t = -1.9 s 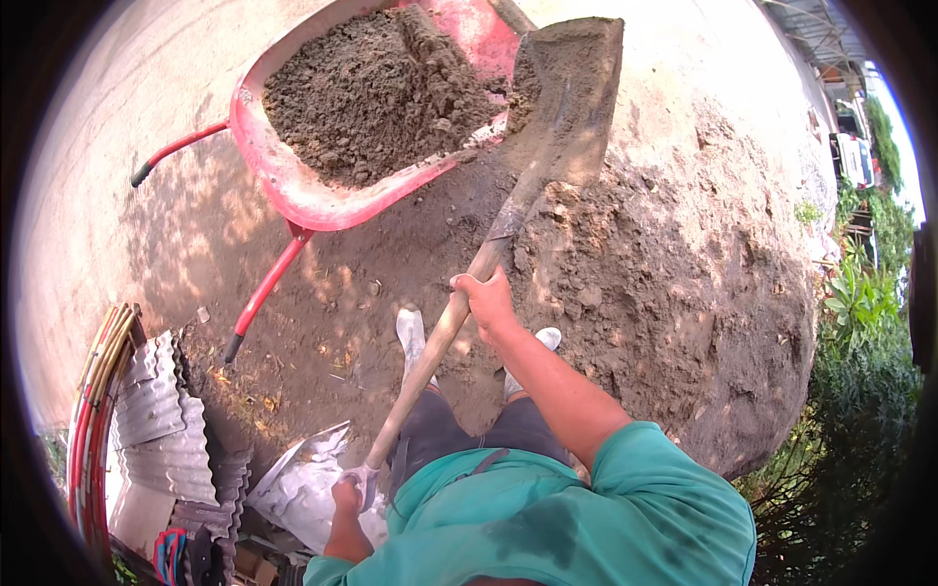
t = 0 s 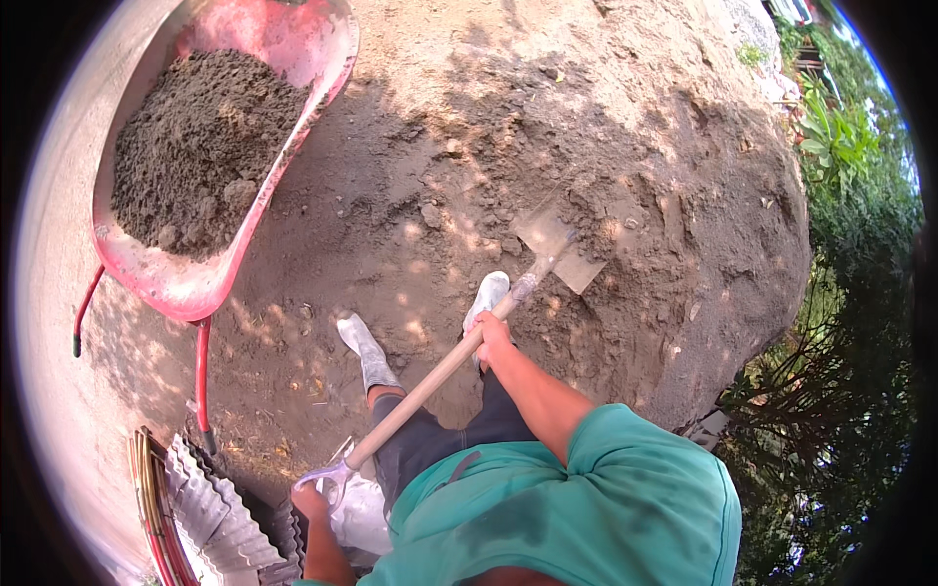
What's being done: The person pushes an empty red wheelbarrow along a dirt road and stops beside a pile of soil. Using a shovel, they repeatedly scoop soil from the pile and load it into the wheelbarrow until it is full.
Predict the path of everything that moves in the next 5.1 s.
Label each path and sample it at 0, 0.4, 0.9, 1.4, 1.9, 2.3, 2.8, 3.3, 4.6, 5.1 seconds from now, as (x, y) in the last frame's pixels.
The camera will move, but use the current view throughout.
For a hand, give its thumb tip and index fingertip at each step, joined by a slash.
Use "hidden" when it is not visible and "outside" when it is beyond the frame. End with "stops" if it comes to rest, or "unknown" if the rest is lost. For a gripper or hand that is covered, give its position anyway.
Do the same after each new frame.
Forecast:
wooden-handled metal shovel: (498, 312) (379, 269) (442, 261) (379, 323) (527, 230) (524, 296) (464, 311) (384, 222) (492, 243) (502, 347)
left hand: (311, 481)/(313, 482) (359, 506)/(359, 504) (332, 487)/(335, 487) (222, 559)/(213, 554) (335, 350)/(334, 351) (332, 452)/(333, 453) (335, 503)/(333, 502) (369, 476)/(376, 478) (300, 408)/(302, 412) (336, 495)/(333, 494)
right hand: (477, 315)/(480, 317) (335, 317)/(351, 294) (402, 288)/(411, 282) (356, 335)/(355, 340) (537, 207)/(537, 211) (510, 290)/(510, 292) (440, 323)/(452, 317) (327, 279)/(351, 240) (483, 228)/(483, 231) (494, 334)/(495, 336)

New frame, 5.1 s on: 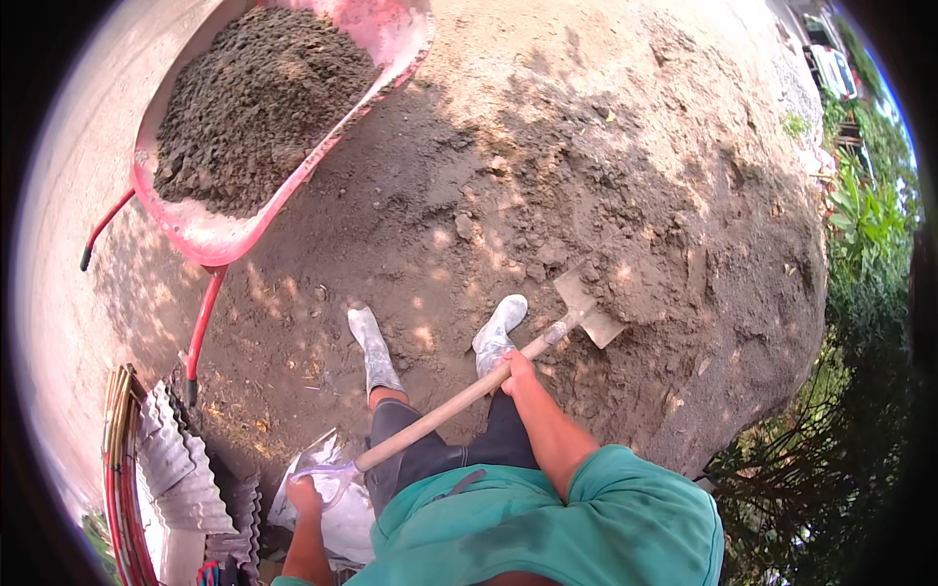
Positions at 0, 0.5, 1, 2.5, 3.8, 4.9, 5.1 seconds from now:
wooden-handled metal shovel: (510, 365) (455, 267) (452, 218) (510, 315) (424, 253) (508, 457) (510, 469)
left hand: (308, 479)/(306, 477) (331, 490)/(333, 488) (327, 461)/(330, 464) (320, 459)/(316, 456) (325, 483)/(331, 486) (229, 257)/(227, 249) (251, 216)/(245, 211)
right hand: (504, 351)/(505, 353) (420, 293)/(434, 283) (401, 247)/(424, 229) (498, 308)/(500, 310) (359, 290)/(377, 273) (518, 427)/(513, 425) (516, 436)/(511, 432)

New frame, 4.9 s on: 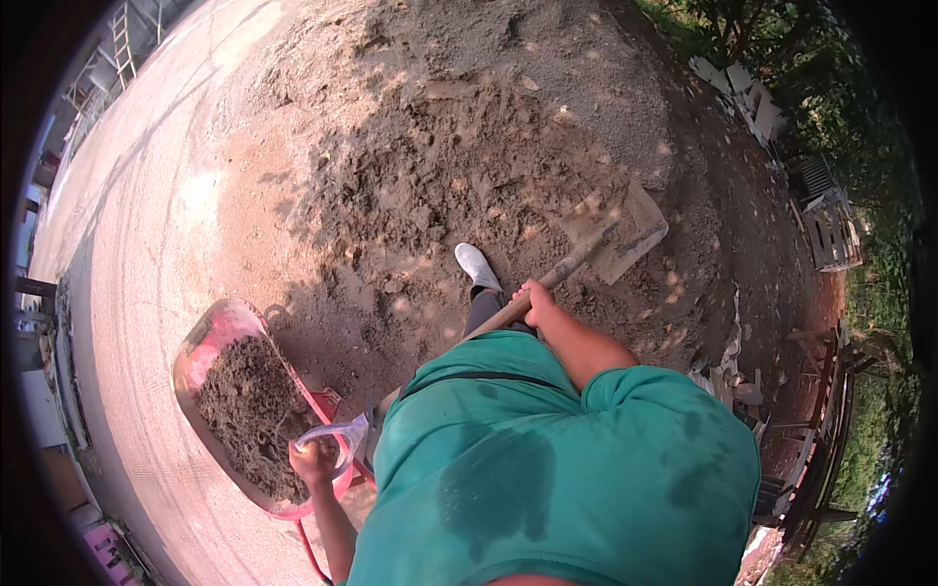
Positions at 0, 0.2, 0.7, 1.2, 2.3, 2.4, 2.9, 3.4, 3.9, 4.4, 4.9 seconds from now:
wooden-handled metal shovel: (528, 300) (540, 301) (483, 295) (561, 215) (427, 317) (401, 333) (368, 401) (413, 291) (475, 243) (550, 145) (510, 274)
left hand: (311, 441)/(308, 441) (290, 419)/(288, 421) (244, 457)/(243, 457) (362, 368)/(357, 373) (514, 531)/(513, 534) (545, 524)/(545, 524) (617, 462)/(613, 465) (486, 545)/(488, 544) (314, 492)/(318, 500) (429, 291)/(423, 291) (433, 486)/(430, 487)
right hand: (523, 282)/(523, 285) (530, 285)/(530, 288) (470, 288)/(472, 292) (563, 208)/(565, 212) (405, 307)/(410, 304) (384, 340)/(388, 333) (372, 423)/(362, 401) (397, 299)/(401, 300) (473, 235)/(473, 241) (557, 132)/(559, 137) (494, 278)/(500, 278)

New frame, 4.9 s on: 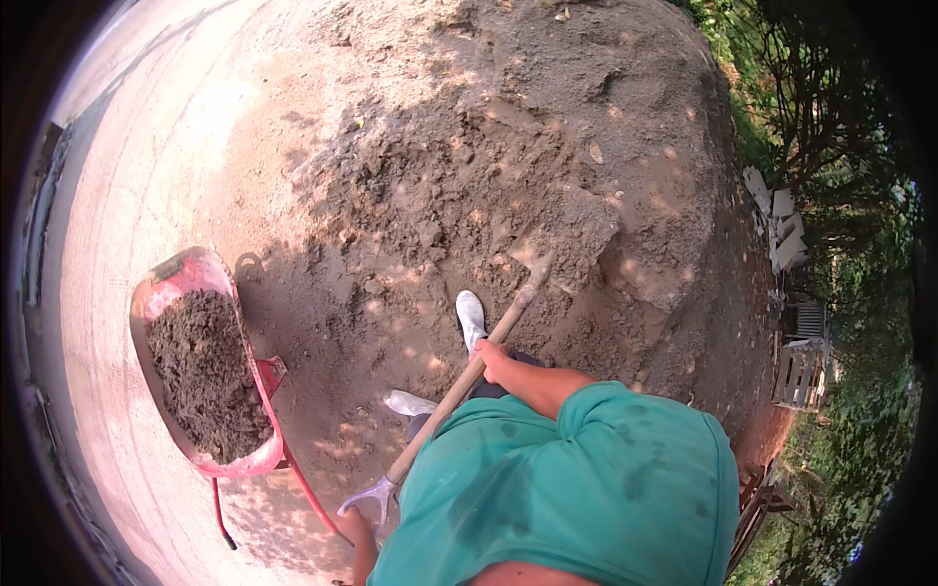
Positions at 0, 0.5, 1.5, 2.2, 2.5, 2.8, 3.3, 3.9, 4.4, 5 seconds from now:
wooden-handled metal shovel: (491, 344) (374, 344) (371, 321) (542, 259) (599, 229) (564, 249) (450, 342) (306, 394) (352, 341) (489, 254)
left hand: (354, 508)/(351, 506) (437, 535)/(438, 534) (353, 538)/(353, 539) (358, 400)/(357, 399) (453, 345)/(444, 342) (408, 377)/(402, 374) (406, 525)/(403, 526) (468, 515)/(471, 511) (410, 565)/(406, 562) (308, 446)/(304, 444)
right hand: (475, 341)/(480, 343) (367, 365)/(375, 346) (359, 304)/(365, 305) (544, 241)/(551, 245) (607, 206)/(605, 211) (567, 228)/(567, 232) (437, 346)/(440, 347) (310, 430)/(307, 404) (325, 345)/(331, 346) (489, 240)/(488, 244)

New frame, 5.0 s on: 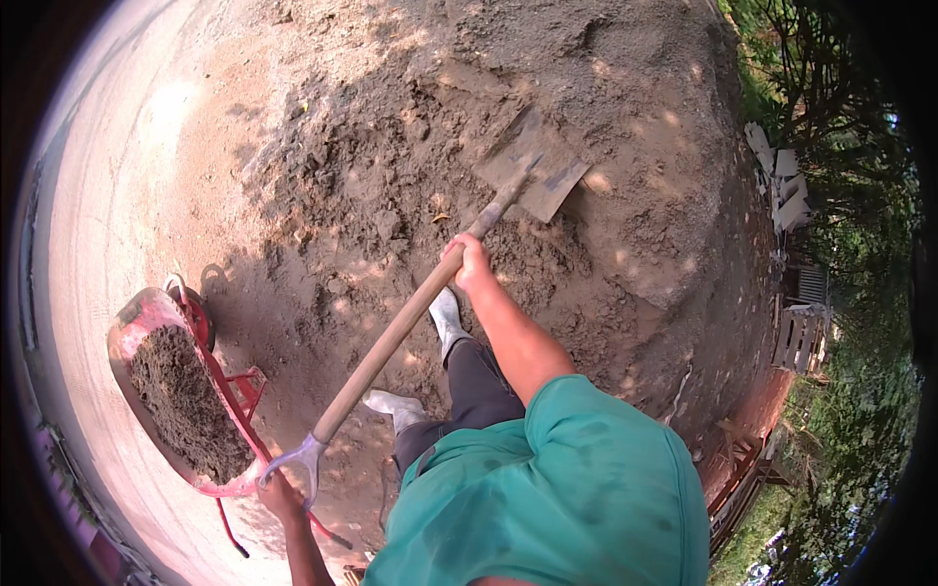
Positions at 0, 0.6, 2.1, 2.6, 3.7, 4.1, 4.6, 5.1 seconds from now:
wooden-handled metal shovel: (451, 264) (497, 287) (298, 375) (356, 375) (491, 273) (416, 351) (319, 420) (327, 383)
left hand: (278, 484)/(274, 481) (364, 488)/(356, 484) (436, 542)/(439, 543) outside (351, 471)/(345, 467) (385, 541)/(383, 539) (492, 550)/(492, 549) (444, 553)/(442, 552)
right hand: (454, 241)/(454, 245) (492, 263)/(494, 267) (284, 413)/(287, 402) (342, 368)/(344, 372) (500, 235)/(504, 238) (400, 347)/(405, 349) (316, 462)/(316, 439) (309, 416)/(314, 404)

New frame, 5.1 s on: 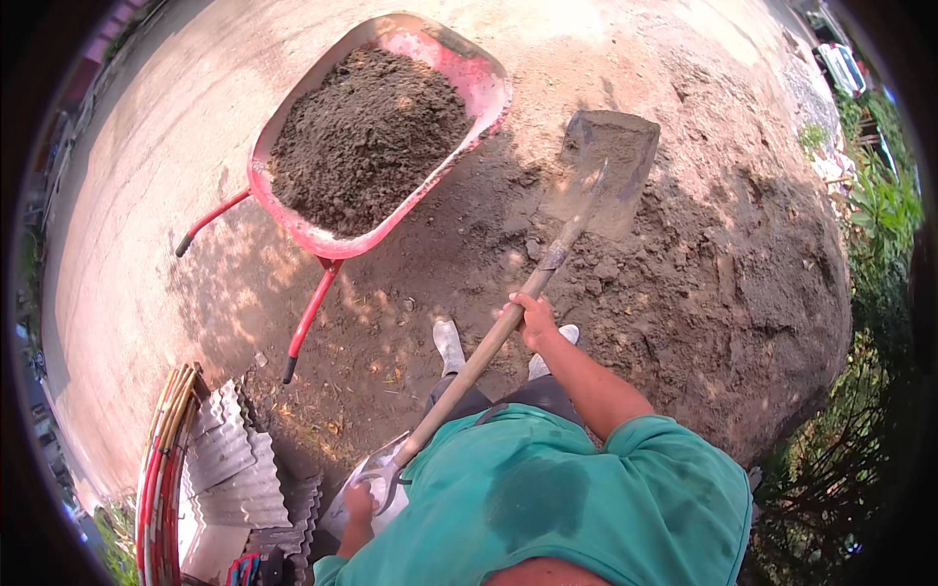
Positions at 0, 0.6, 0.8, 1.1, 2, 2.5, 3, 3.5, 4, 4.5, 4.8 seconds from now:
wooden-handled metal shovel: (528, 294) (544, 312) (671, 325) (679, 334) (539, 315) (480, 224) (567, 276) (559, 317) (630, 339) (571, 360) (541, 303)
left hand: (373, 487)/(371, 484) (264, 378)/(260, 380) (497, 332)/(494, 328) (518, 337)/(515, 331) (368, 481)/(364, 477) (414, 464)/(422, 463) (352, 434)/(355, 432) (309, 352)/(310, 355) (440, 343)/(440, 347) (355, 446)/(359, 450) (375, 471)/(380, 472)
right hand: (511, 297)/(515, 295) (547, 304)/(544, 306) (675, 312)/(671, 315) (683, 322)/(680, 325) (524, 313)/(530, 312) (463, 240)/(488, 225) (553, 271)/(555, 274) (564, 306)/(560, 308) (632, 325)/(630, 328) (568, 349)/(568, 352) (526, 301)/(531, 302)

